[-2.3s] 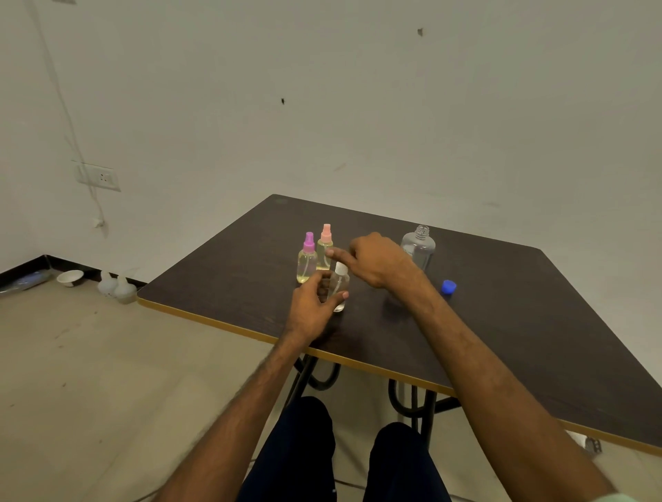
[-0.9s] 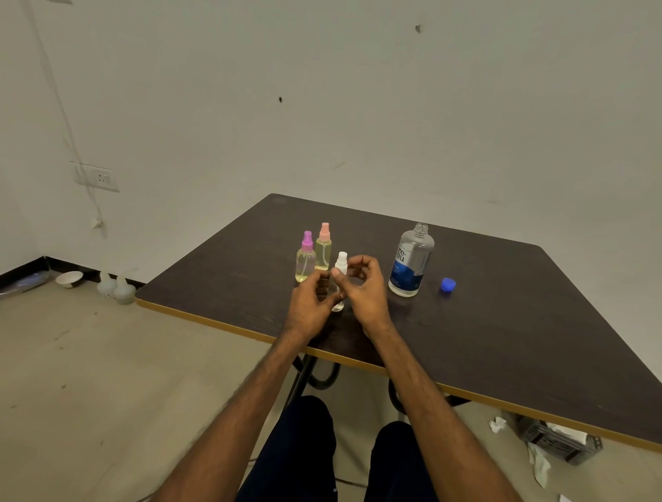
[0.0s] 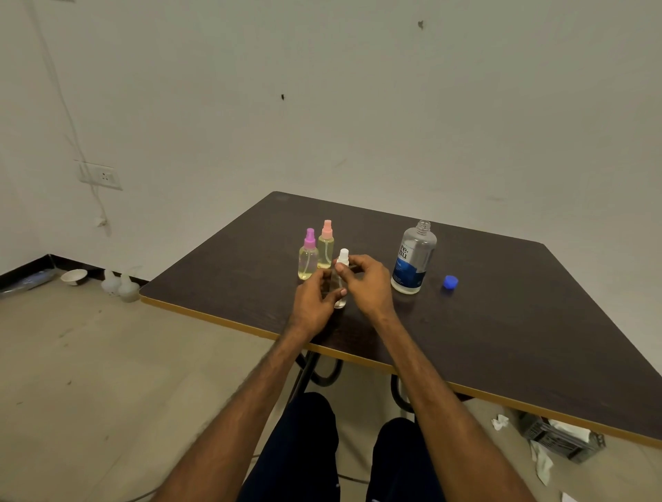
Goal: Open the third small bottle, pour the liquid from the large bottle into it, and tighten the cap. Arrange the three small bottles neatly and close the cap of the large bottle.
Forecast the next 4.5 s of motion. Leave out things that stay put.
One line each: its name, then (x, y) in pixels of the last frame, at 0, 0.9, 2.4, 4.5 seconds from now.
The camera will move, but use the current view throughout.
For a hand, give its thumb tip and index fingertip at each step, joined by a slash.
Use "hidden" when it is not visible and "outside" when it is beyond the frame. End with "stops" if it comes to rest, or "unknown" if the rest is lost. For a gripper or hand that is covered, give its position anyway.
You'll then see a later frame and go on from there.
small spray bottle with white cap: (341, 279) (344, 276) (394, 204) (393, 197)
small spray bottle with peach cap: (326, 245) (326, 245) (326, 245) (341, 206)
left hand: (345, 291)/(339, 273) (308, 279)/(293, 257) (381, 246)/(382, 229) (378, 246)/(387, 236)
right hand: (337, 265)/(341, 258) (341, 292)/(345, 270) (390, 214)/(396, 207) (349, 206)/(342, 197)

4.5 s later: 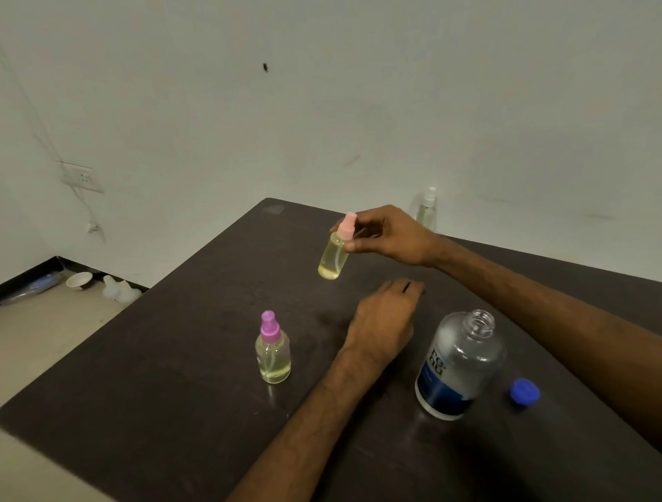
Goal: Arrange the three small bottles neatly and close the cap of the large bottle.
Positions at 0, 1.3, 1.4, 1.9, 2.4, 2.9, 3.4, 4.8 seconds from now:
small spray bottle with purple cap: (273, 351) (413, 241) (424, 240) (443, 224) (440, 219) stops
small spray bottle with peach cap: (336, 249) (461, 248) (463, 244) (464, 225) (458, 220) stops
left hand: (398, 310)/(413, 290) (421, 261)/(408, 239) (430, 259)/(416, 237) (445, 240)/(427, 231) (437, 229)/(410, 217) (425, 230)/(409, 217) stops
right hand: (350, 247)/(340, 230) (455, 257)/(467, 246) (458, 252)/(470, 242) (460, 233)/(469, 222) (449, 226)/(463, 224) (440, 231)/(463, 226) stops

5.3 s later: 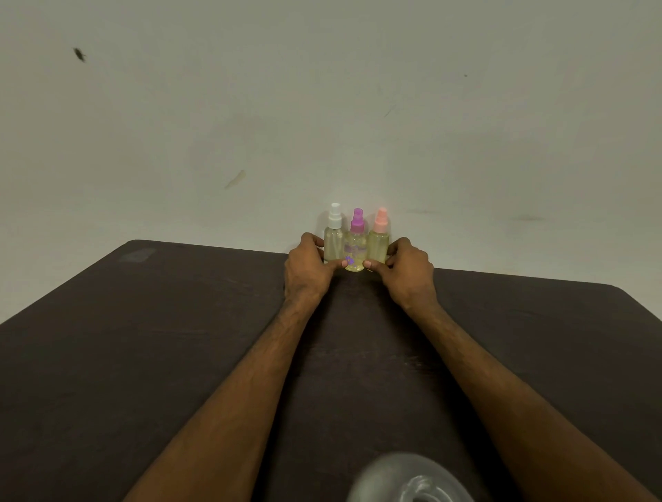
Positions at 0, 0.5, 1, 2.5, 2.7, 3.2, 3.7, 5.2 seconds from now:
large clear bottle with blue label: (409, 483) (409, 483) (409, 483) outside outside outside outside outside
left hand: (350, 263)/(321, 246) (337, 287)/(311, 263) (300, 371)/(313, 369) unknown
right hand: (364, 261)/(389, 253) (392, 265)/(411, 265) (483, 357)/(461, 366) unknown

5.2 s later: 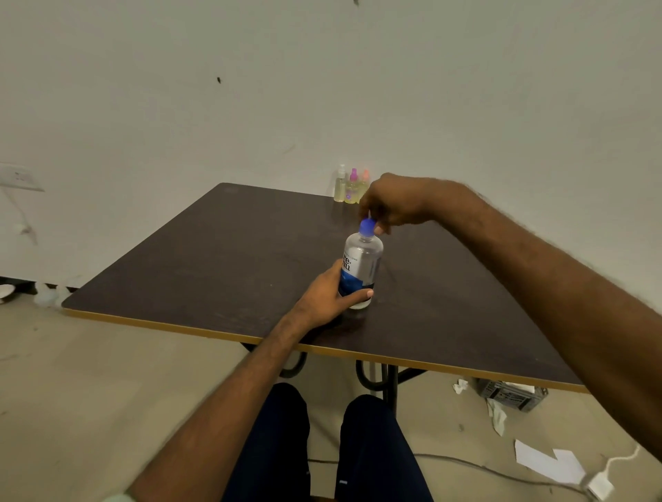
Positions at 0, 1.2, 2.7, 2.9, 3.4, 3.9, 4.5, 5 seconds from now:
large clear bottle with blue label: (360, 268) (360, 270) (329, 233) (322, 214) (326, 183) (328, 177) stops
blue bottle cap: (367, 226) (365, 226) (334, 193) (324, 176) (329, 154) (331, 150) stops
left hand: (371, 293)/(357, 262) (372, 293)/(357, 262) (335, 250)/(316, 226) (328, 231)/(309, 212) (330, 198)/(316, 184) (329, 189)/(317, 178) (329, 188)/(316, 178) (324, 222)/(311, 206)
right hand: (375, 232)/(369, 225) (359, 234)/(379, 229) (345, 275)/(359, 254) (342, 260)/(355, 244) (338, 235)/(346, 222) stops

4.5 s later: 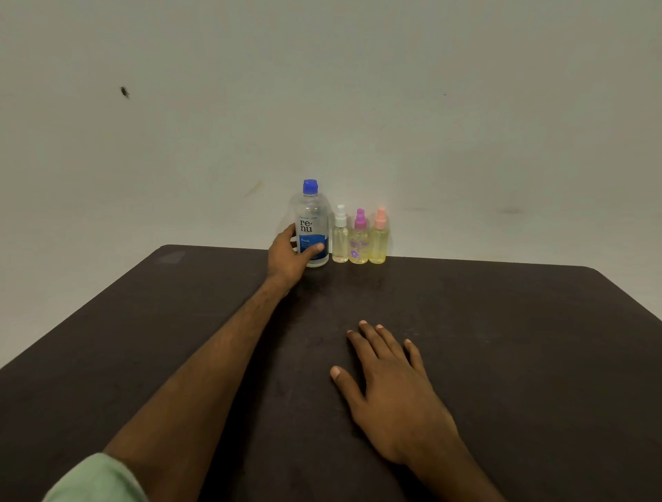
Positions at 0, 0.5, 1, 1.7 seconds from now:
left hand: (321, 244)/(299, 227) (312, 314)/(291, 281) (323, 482)/(314, 406) outside/(308, 451)
right hand: (336, 363)/(349, 319) (337, 367)/(351, 326) (337, 482)/(355, 409) outside/(368, 435)

